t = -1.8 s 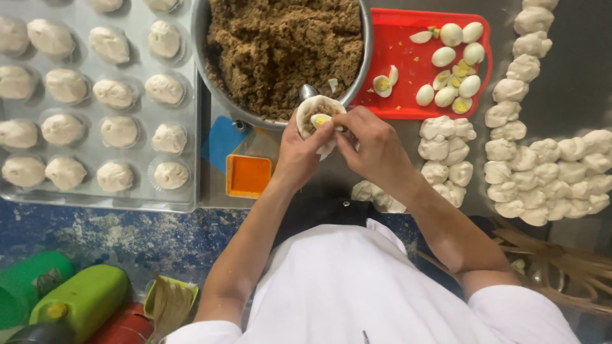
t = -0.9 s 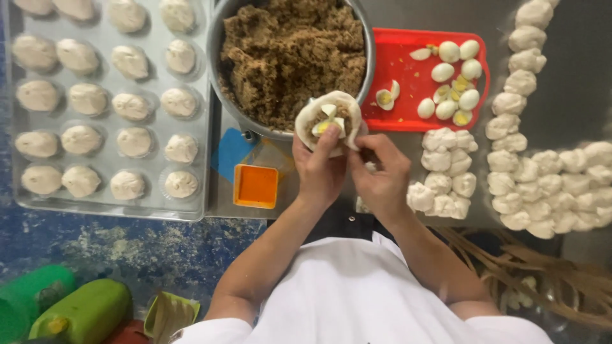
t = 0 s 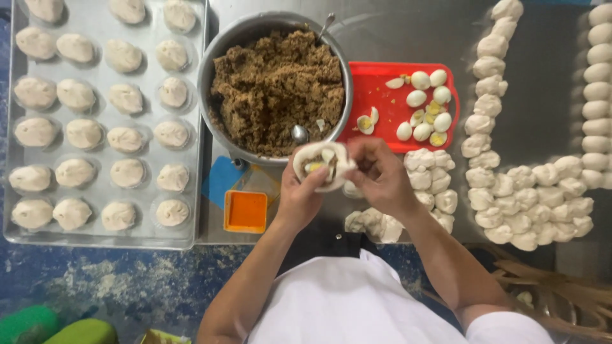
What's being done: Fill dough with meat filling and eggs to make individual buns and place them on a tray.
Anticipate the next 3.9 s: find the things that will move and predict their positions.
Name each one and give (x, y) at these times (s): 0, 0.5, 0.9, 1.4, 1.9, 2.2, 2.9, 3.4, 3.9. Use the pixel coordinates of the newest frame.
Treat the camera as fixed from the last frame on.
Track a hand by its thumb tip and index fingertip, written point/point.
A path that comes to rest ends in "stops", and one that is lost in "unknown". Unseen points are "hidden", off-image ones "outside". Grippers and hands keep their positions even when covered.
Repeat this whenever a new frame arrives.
filled dough bun: (321, 165) (326, 172) (334, 178) (326, 163) (326, 164) (314, 169) (321, 175) (322, 167) (320, 170)
left hand: (322, 170)/(320, 148) (325, 171)/(330, 154) (330, 182)/(341, 164) (296, 162)/(316, 146) (302, 170)/(318, 144) (304, 189)/(307, 152) (290, 156)/(330, 152) (295, 163)/(322, 149) (302, 165)/(322, 152)
right hand: (345, 170)/(350, 153) (337, 176)/(340, 154) (336, 184)/(339, 169) (332, 175)/(339, 162) (335, 175)/(335, 163) (332, 174)/(330, 160) (332, 179)/(333, 168) (331, 172)/(335, 166) (335, 179)/(334, 170)

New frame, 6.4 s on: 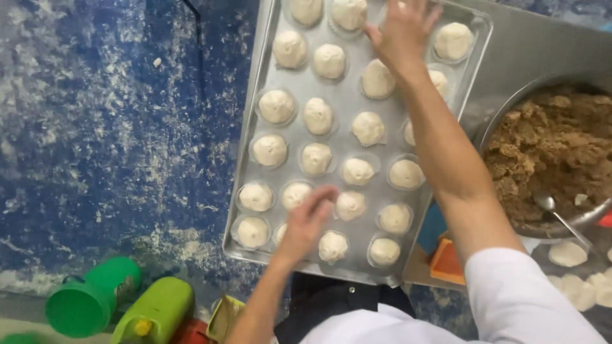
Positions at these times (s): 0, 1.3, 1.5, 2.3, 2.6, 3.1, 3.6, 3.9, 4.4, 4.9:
metal baking tray: (354, 129) (354, 129) (353, 129) (352, 152) (344, 160) (338, 161) (337, 169) (341, 166) (341, 154) (341, 157)
small dye-stained stick: hidden (514, 248) (514, 248) (506, 254) (504, 256) (460, 231) (423, 250) (435, 250) (453, 250) (469, 250)
left hand: (334, 201)/(338, 185) (220, 160)/(207, 151) (217, 187)/(231, 176) (225, 193)/(233, 184) (226, 198)/(232, 187) (223, 198)/(232, 190) (225, 199)/(236, 194) (224, 199)/(237, 196) (229, 205)/(238, 200) (229, 200)/(240, 197)

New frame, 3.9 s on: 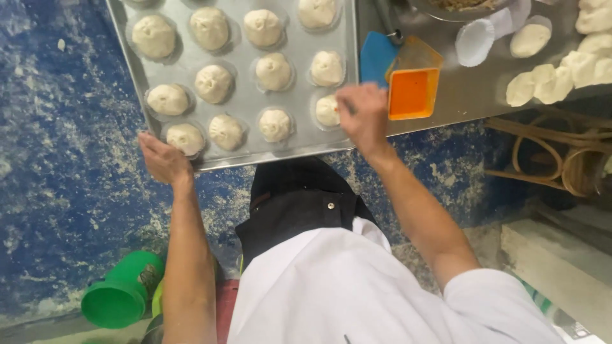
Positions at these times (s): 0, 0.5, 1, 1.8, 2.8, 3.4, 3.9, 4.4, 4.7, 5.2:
metal baking tray: (237, 48) (233, 35) (236, 40) (232, 13) outside (241, 4) (251, 58) (262, 84) (257, 84) (240, 39)
small dye-stained stick: (372, 114) (394, 112) (413, 111) hidden hidden outside (429, 127) (420, 126) hidden hidden
left hand: (140, 137)/(160, 137) (149, 142)/(164, 141) (149, 138)/(167, 138) (155, 137)/(169, 140) (160, 142)/(165, 140) (168, 149)/(179, 153) (163, 154)/(170, 151) (165, 156)/(177, 152) (165, 158)/(176, 155) (161, 147)/(170, 145)
right hand: (338, 99)/(337, 97) (319, 13)/(316, 11) (415, 106)/(417, 104) outside outside outside (435, 126)/(436, 124) (431, 129)/(432, 129) (295, 151)/(294, 148) (275, 44)/(273, 40)

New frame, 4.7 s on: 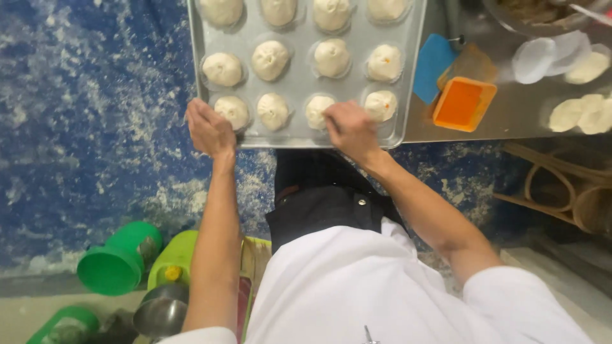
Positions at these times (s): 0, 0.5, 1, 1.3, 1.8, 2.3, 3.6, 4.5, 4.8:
metal baking tray: (306, 40) outside outside outside outside (299, 25) outside outside (302, 7)
small dye-stained stick: hidden hidden hidden hidden (457, 95) hidden hidden hidden (472, 85)
left hand: (198, 103)/(207, 105) (194, 92)/(202, 94) (206, 96)/(204, 90) (202, 100)/(202, 96) (183, 94)/(188, 93) (190, 96)/(179, 86) (194, 96)/(182, 83) (201, 89)/(194, 73) (209, 84)/(215, 73)
right hand: (333, 116)/(332, 113) outside outside outside (463, 92)/(467, 91) (480, 115)/(482, 114) outside (460, 89)/(465, 89) (475, 87)/(477, 87)

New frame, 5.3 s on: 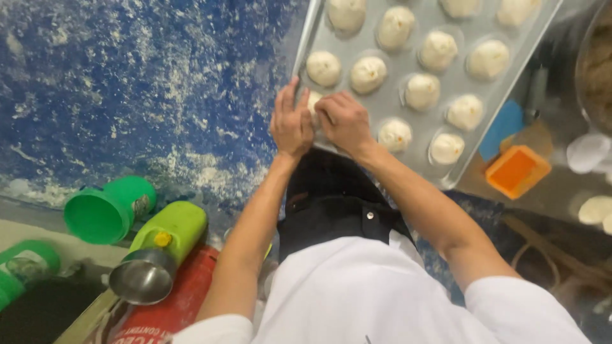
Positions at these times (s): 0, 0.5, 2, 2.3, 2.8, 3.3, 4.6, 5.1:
metal baking tray: (416, 53) (429, 3) (421, 1) outside outside outside outside outside
left hand: (308, 110)/(308, 92) (302, 101)/(300, 78) (292, 56)/(293, 52) (288, 63)/(285, 50) (287, 63)/(281, 46) (286, 60)/(282, 44) (277, 34)/(277, 53) (274, 11)/(275, 39)
right hand: (322, 107)/(322, 105) outside (512, 15)/(520, 11) outside outside outside (433, 146)/(441, 140) (421, 158)/(427, 157)

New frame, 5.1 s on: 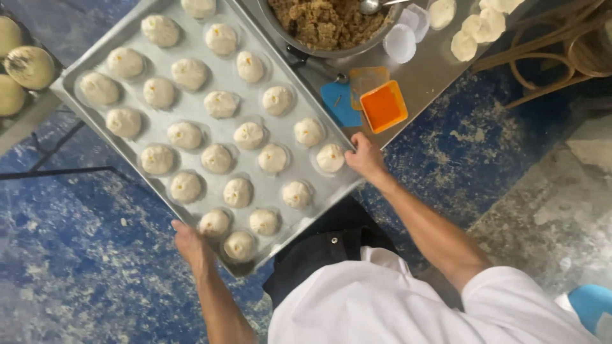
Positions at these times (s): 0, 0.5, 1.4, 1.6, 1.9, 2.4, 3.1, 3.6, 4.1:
metal baking tray: (210, 124) (214, 120) (299, 16) outside outside outside outside hidden hidden
left hand: (174, 223)/(196, 225) (157, 229)/(177, 231) (188, 61)/(193, 69) unknown
right hand: (350, 154)/(353, 147) (356, 157)/(353, 153) (407, 121)/(406, 88) (467, 105)/(471, 75) (517, 104)/(526, 77) outside outside outside outside

